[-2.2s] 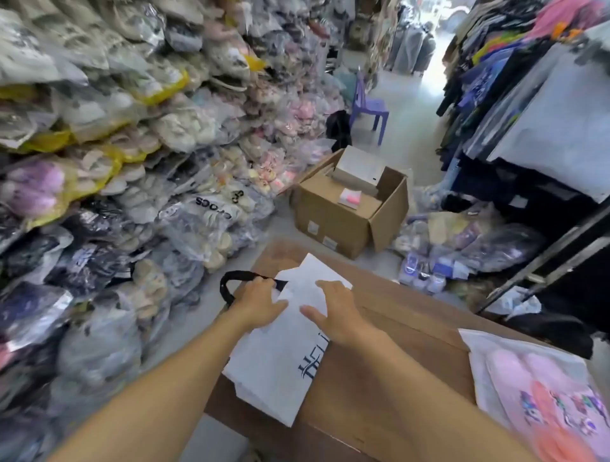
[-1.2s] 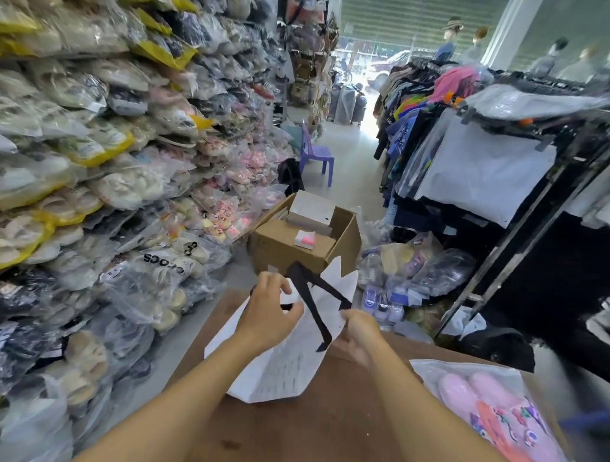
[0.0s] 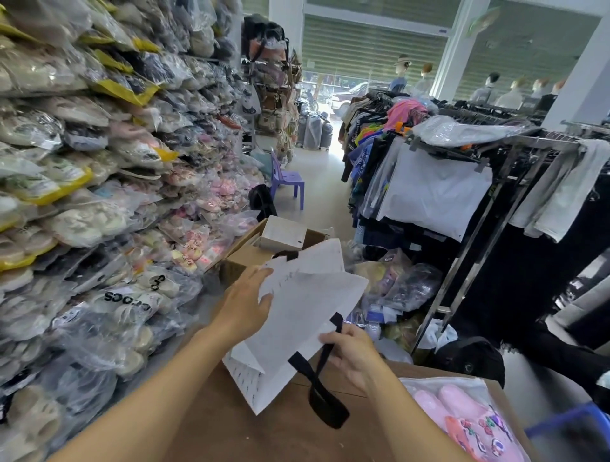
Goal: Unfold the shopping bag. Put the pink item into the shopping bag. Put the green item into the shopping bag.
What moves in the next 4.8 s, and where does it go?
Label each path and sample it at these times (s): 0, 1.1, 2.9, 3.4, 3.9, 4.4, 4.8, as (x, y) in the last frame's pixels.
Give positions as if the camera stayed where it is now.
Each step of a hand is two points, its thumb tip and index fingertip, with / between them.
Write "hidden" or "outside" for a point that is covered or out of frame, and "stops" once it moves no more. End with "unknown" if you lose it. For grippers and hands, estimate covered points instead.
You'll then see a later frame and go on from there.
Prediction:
white shopping bag with black handles: (291, 324) (297, 360) (277, 366) (279, 354) (276, 348) (272, 355) (271, 351)
small green roll: hidden hidden outside (405, 412) (336, 357) (279, 312) hidden
left hand: (271, 290)/(272, 266) (330, 341)/(334, 311) (279, 319)/(293, 276) (323, 351)/(328, 311) (315, 341)/(319, 302) (264, 309)/(274, 270) (254, 328)/(281, 285)
right hand: (319, 342)/(330, 331) (438, 417)/(453, 415) (253, 334)/(256, 330) (444, 425)/(451, 414) (466, 452)/(489, 443) (273, 314)/(285, 300) (258, 326)/(266, 320)

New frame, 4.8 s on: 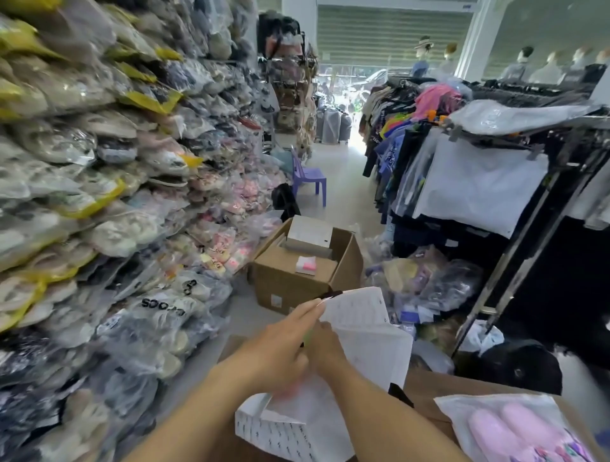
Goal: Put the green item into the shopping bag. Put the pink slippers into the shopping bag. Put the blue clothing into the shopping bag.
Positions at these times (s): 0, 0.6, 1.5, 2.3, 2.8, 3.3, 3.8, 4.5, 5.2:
white shopping bag with black handles: (322, 376) (318, 372) (326, 372) (328, 369) (303, 390) (320, 377) (322, 372) (318, 371) (316, 368)
pink slippers in plastic pouch: (519, 436) (519, 436) (484, 444) (468, 423) (399, 346) (313, 352) (336, 383) stops
left hand: (301, 351)/(327, 302) (353, 352)/(359, 307) (356, 356)/(359, 312) (337, 329)/(336, 287) (314, 319)/(316, 274) (304, 339)/(317, 287) (338, 331)/(334, 284) (373, 375)/(372, 329) (364, 369)/(362, 323)
right hand: (298, 339)/(305, 332) (443, 354)/(435, 349) (487, 429)/(488, 416) (466, 399)/(516, 409) (389, 318)/(419, 293) (303, 322)/(353, 318) (330, 327)/(345, 315) outside outside

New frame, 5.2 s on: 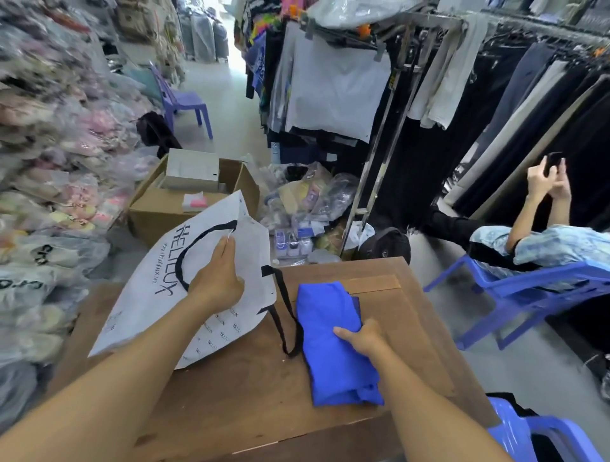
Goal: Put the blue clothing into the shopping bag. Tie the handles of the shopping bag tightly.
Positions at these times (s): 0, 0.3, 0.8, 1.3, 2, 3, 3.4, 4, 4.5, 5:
white shopping bag with black handles: (186, 286) (195, 289) (171, 305) (180, 284) (199, 290) (233, 274) (206, 283) (240, 271) (243, 282) (249, 283)
folded blue clothing: (335, 343) (341, 315) (185, 249) (113, 243) stops
left hand: (235, 274)/(228, 234) (229, 264)/(221, 224) (194, 259)/(190, 209) (168, 260)/(168, 206) (191, 248)/(186, 203) (196, 235)/(187, 200) (147, 240)/(178, 206) (189, 119)/(198, 110) (221, 163)/(244, 170) (196, 158)/(237, 176)
right hand: (332, 328)/(358, 326) (344, 296)/(351, 290) (246, 245)/(243, 243) (162, 270)/(166, 268) (264, 296)/(267, 292) (262, 208)/(265, 215) (250, 192)/(270, 192) (196, 168)/(188, 161) (224, 128)/(229, 133) (268, 154)/(247, 140)

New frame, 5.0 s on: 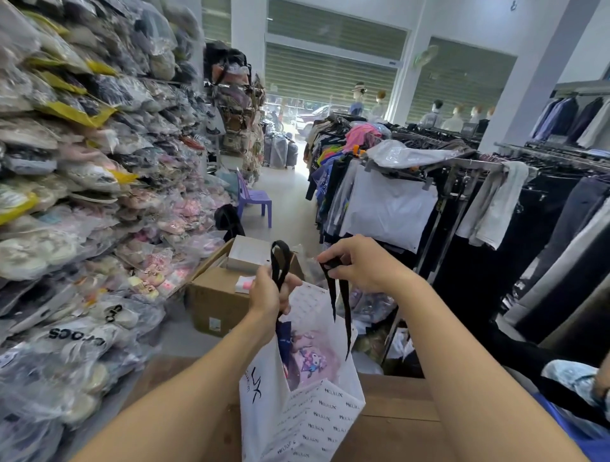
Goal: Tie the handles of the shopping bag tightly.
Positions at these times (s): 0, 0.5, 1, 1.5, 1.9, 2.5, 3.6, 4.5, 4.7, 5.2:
white shopping bag with black handles: (299, 386) (274, 380) (274, 382) (279, 383) (276, 385) (281, 392) (279, 393) (274, 397) stops
left hand: (275, 266)/(303, 284) (302, 275)/(311, 295) (297, 273)/(310, 282) (295, 313)/(310, 308) (294, 286)/(289, 303) (290, 300)/(294, 310) (267, 301)/(267, 295) (282, 291)/(284, 305) (289, 318)/(284, 313) (283, 315)/(282, 312)
right hand: (332, 271)/(317, 258) (293, 267)/(305, 250) (318, 280)/(311, 288) (311, 291)/(309, 300) (309, 307)/(293, 293) (294, 320)/(296, 312) (318, 307)/(315, 314) (297, 280)/(294, 285) (291, 279)/(287, 282) (277, 305)/(283, 316)

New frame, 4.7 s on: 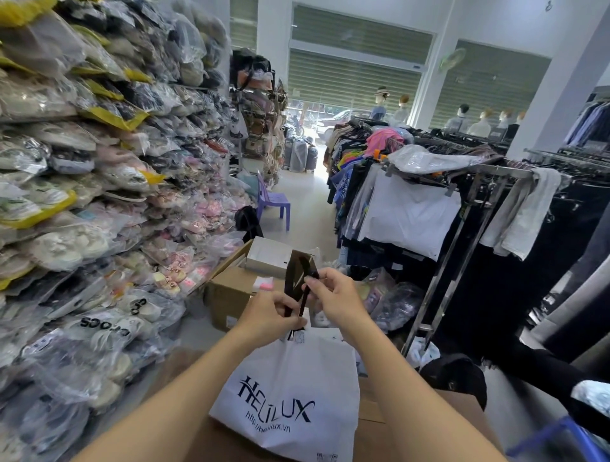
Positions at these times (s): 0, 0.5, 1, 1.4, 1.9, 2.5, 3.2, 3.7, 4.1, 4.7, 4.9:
white shopping bag with black handles: (290, 392) (292, 396) (290, 403) (292, 396) (292, 395) (293, 390) (298, 394) (295, 398) (293, 397) (303, 396) (302, 398)
left hand: (307, 318)/(302, 313) (300, 315)/(300, 312) (281, 323)/(297, 332) (292, 317)/(299, 326) (286, 319)/(295, 329) (300, 318)/(301, 325) (304, 325)/(299, 326) (294, 314)/(290, 316) (292, 309)/(287, 313) (282, 325)/(297, 318) (286, 310)/(301, 310)
right hand: (309, 280)/(306, 282) (295, 305)/(301, 315) (299, 307)/(313, 316) (300, 305)/(304, 313) (299, 303)/(303, 310) (305, 313)/(308, 323) (309, 307)/(307, 326) (311, 310)/(317, 328) (303, 319)/(312, 323) (327, 379)/(315, 340) (347, 370)/(328, 341)

